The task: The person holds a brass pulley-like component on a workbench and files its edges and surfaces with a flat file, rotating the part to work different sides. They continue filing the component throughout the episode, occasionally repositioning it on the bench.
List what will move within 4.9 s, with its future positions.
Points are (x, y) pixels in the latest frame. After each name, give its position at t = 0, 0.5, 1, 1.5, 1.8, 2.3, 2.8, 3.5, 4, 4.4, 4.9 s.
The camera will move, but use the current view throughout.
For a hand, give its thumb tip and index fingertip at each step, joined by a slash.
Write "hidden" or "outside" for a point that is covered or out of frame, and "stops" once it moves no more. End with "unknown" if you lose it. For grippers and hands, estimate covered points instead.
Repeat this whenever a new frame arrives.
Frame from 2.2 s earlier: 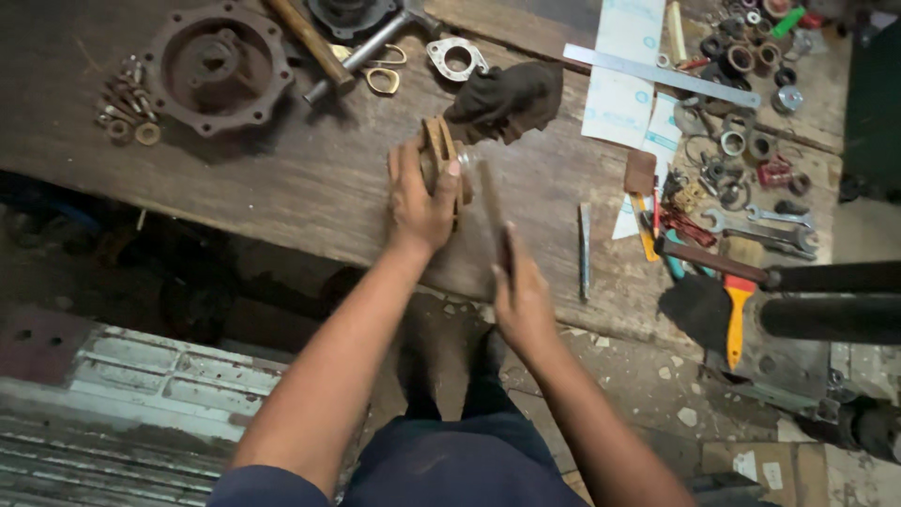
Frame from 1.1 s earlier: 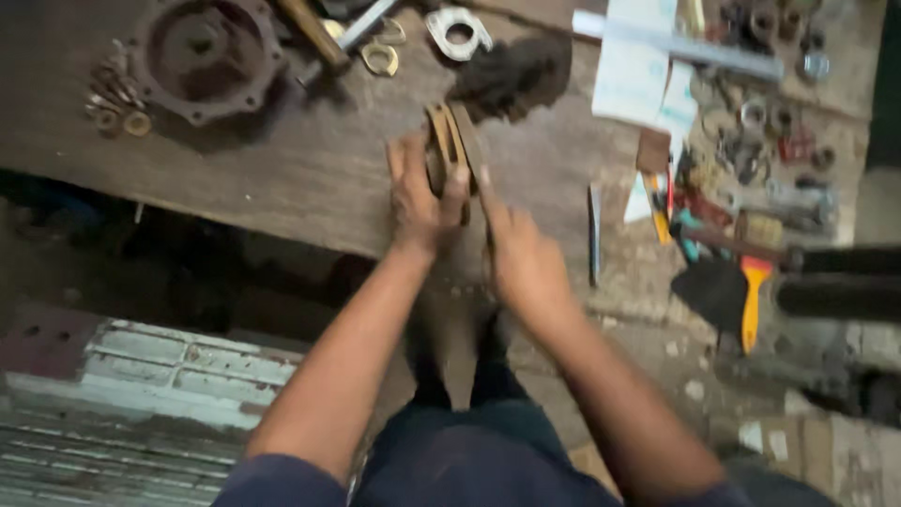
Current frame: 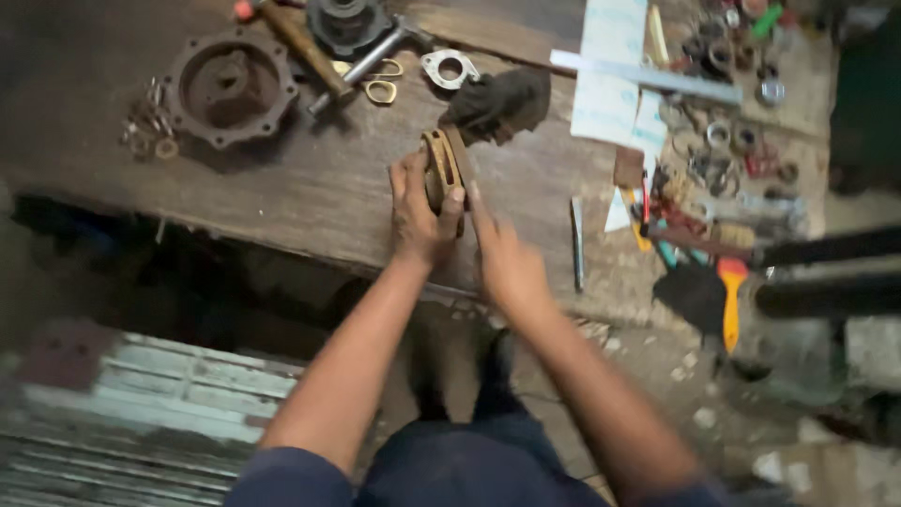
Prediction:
brass pulley-like impeller: (445, 172) (439, 170) (437, 158) (434, 157) (438, 156) (431, 159) (433, 155) (434, 157) (441, 160) (439, 157) (431, 152)
flat metal file: (466, 179) (518, 209) (467, 193) (462, 167) (461, 158) (462, 205) (462, 186) (459, 165) (476, 207) (459, 145) (470, 209)
left hand: (460, 191)/(424, 146) (455, 177)/(418, 137) (454, 168)/(413, 129) (450, 165)/(415, 130) (452, 164)/(418, 133) (440, 168)/(411, 140) (436, 158)/(412, 137) (445, 166)/(417, 142) (453, 173)/(422, 143) (456, 173)/(425, 143) (446, 152)/(399, 129)
right hand: (491, 253)/(482, 201) (511, 254)/(512, 205) (496, 264)/(496, 216) (485, 255)/(483, 202) (485, 261)/(477, 201) (474, 286)/(470, 213) (468, 267)/(468, 198) (478, 263)/(475, 204) (487, 271)/(478, 206) (490, 256)/(479, 195) (494, 291)/(483, 223)

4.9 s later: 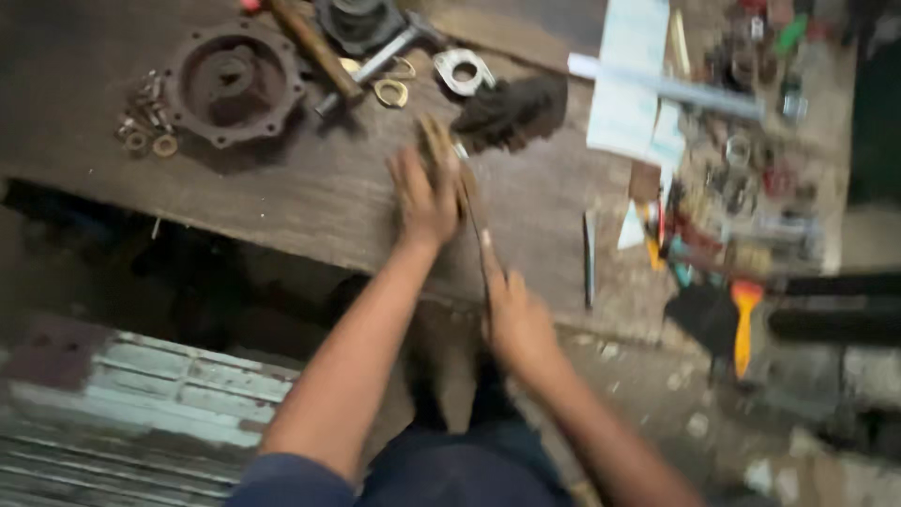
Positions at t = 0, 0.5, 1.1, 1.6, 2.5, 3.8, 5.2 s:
brass pulley-like impeller: (439, 155) (443, 160) (444, 168) (443, 170) (448, 173) (451, 174) (442, 198)
flat metal file: (477, 215) (528, 226) (481, 204) (466, 172) (469, 171) (568, 227) (455, 183)
left hand: (455, 156)/(407, 130) (454, 165)/(424, 130) (463, 179)/(428, 144) (459, 185)/(428, 150) (462, 185)/(431, 149) (469, 192)/(432, 150) (460, 220)/(424, 177)
right hand: (498, 300)/(490, 231) (514, 277)/(522, 230) (492, 273)/(490, 215) (487, 270)/(486, 209) (490, 266)/(485, 210) (545, 284)/(564, 244) (488, 249)/(495, 237)

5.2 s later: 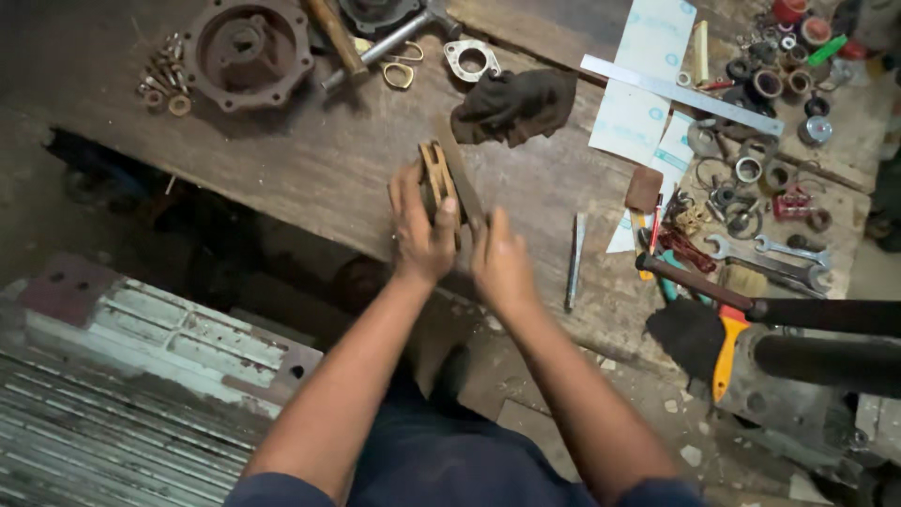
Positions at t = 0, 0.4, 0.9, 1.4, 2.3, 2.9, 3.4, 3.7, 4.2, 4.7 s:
brass pulley-like impeller: (438, 184) (442, 191) (446, 193) (446, 195) (462, 208) (456, 211) (443, 196) (453, 187) (457, 169) (452, 150)
flat metal file: (459, 173) (472, 219) (469, 192) (466, 180) (489, 239) (484, 242) (526, 247) (523, 247) (534, 231) (514, 246)
left hand: (451, 208)/(424, 162) (455, 216)/(425, 165) (460, 221)/(428, 167) (464, 232)/(429, 174) (483, 239)/(449, 177) (476, 244)/(444, 181) (447, 227)/(426, 168) (460, 209)/(433, 158) (467, 166)/(441, 136) (460, 156)/(427, 114)
right hand: (485, 242)/(493, 232) (478, 243)/(488, 234) (484, 245)/(495, 229) (489, 252)/(500, 243) (492, 259)/(499, 246) (492, 252)/(496, 242) (523, 277)/(524, 282) (520, 292)/(535, 272) (524, 299)/(549, 258) (509, 300)/(530, 255)

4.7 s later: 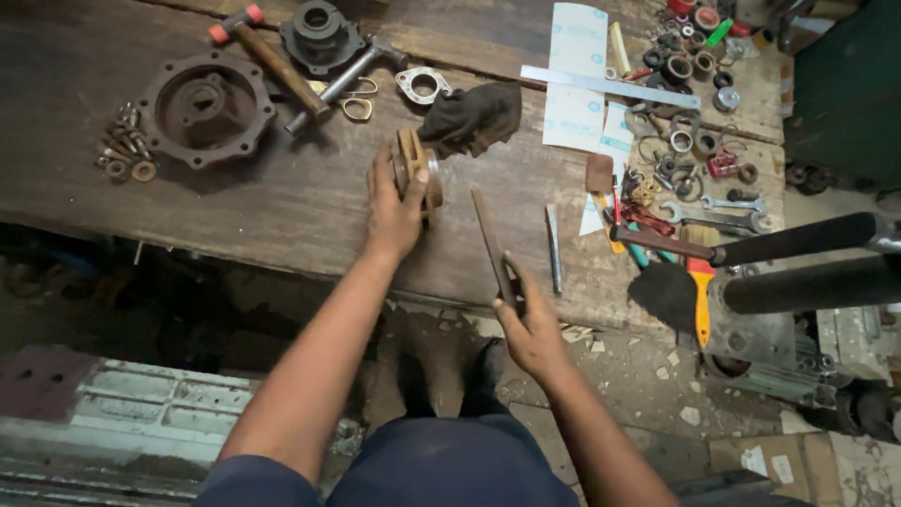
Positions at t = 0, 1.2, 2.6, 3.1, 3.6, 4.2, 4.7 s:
brass pulley-like impeller: (417, 170) (414, 159) (424, 165) (403, 186) (420, 177) (416, 177) (419, 185)
flat metal file: (493, 248) (442, 177) (503, 204) (467, 194) (560, 172) (457, 217) (449, 246)
dark cloth rag: (473, 117) (473, 117) (473, 117) (460, 141) (554, 128) stops
left hand: (426, 174)/(387, 141) (427, 169)/(403, 141) (429, 177)/(405, 145) (403, 189)/(383, 160) (428, 186)/(400, 155) (435, 195)/(398, 159) (437, 206)/(399, 165)
right hand: (498, 299)/(509, 254) (456, 259)/(454, 201) (496, 269)/(504, 225) (493, 231)/(494, 205) (545, 220)/(566, 189) (477, 285)/(474, 234) (474, 291)/(463, 261)

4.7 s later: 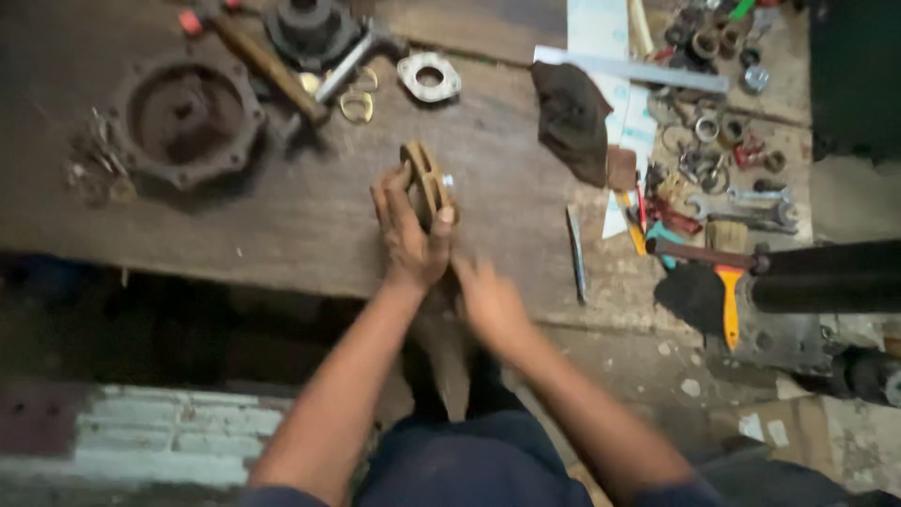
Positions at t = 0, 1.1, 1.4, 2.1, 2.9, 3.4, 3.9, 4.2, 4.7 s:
flat metal file: (456, 242) (448, 178) (445, 174) (459, 213) (458, 218) (452, 191) (445, 161) (505, 174) (455, 190)
left hand: (448, 210)/(403, 164) (438, 191)/(403, 156) (439, 194)/(407, 159) (440, 198)/(406, 159) (442, 195)/(406, 156) (444, 194)/(409, 154) (444, 190)/(415, 155) (442, 186)/(410, 150) (443, 196)/(408, 156)
right hand: (485, 289)/(472, 258) (471, 279)/(464, 220) (469, 282)/(463, 221) (468, 285)/(466, 223) (479, 278)/(466, 219) (476, 266)/(465, 215) (485, 258)/(473, 208) (500, 254)/(501, 203) (476, 265)/(468, 208)

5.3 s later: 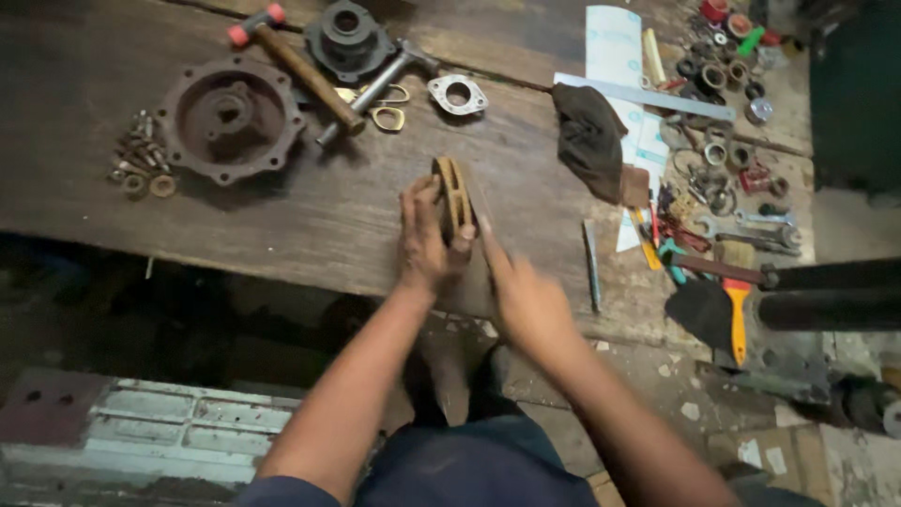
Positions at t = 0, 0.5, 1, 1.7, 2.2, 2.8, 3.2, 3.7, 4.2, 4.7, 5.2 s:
brass pulley-like impeller: (452, 201) (453, 194) (452, 187) (445, 183) (451, 185) (448, 189) (430, 173) (437, 170) (438, 168) (442, 171) (446, 164)
flat metal file: (479, 211) (548, 256) (504, 267) (479, 221) (472, 176) (532, 264) (466, 207) (470, 200) (460, 174) (471, 217) (465, 162)
left hand: (476, 227)/(435, 179) (473, 217)/(436, 172) (470, 204)/(435, 164) (468, 200)/(432, 163) (467, 203)/(434, 164) (463, 210)/(430, 166) (449, 189)/(407, 149) (450, 182)/(419, 146) (452, 179)/(422, 149) (456, 188)/(425, 155) (463, 177)/(428, 147)
right hand: (500, 276)/(492, 222) (545, 311)/(541, 263) (512, 303)/(511, 263) (499, 286)/(490, 232) (491, 274)/(486, 221) (530, 317)/(527, 269) (494, 283)/(493, 232) (483, 266)/(484, 218) (475, 266)/(474, 211) (479, 276)/(476, 222) (482, 252)/(478, 201)

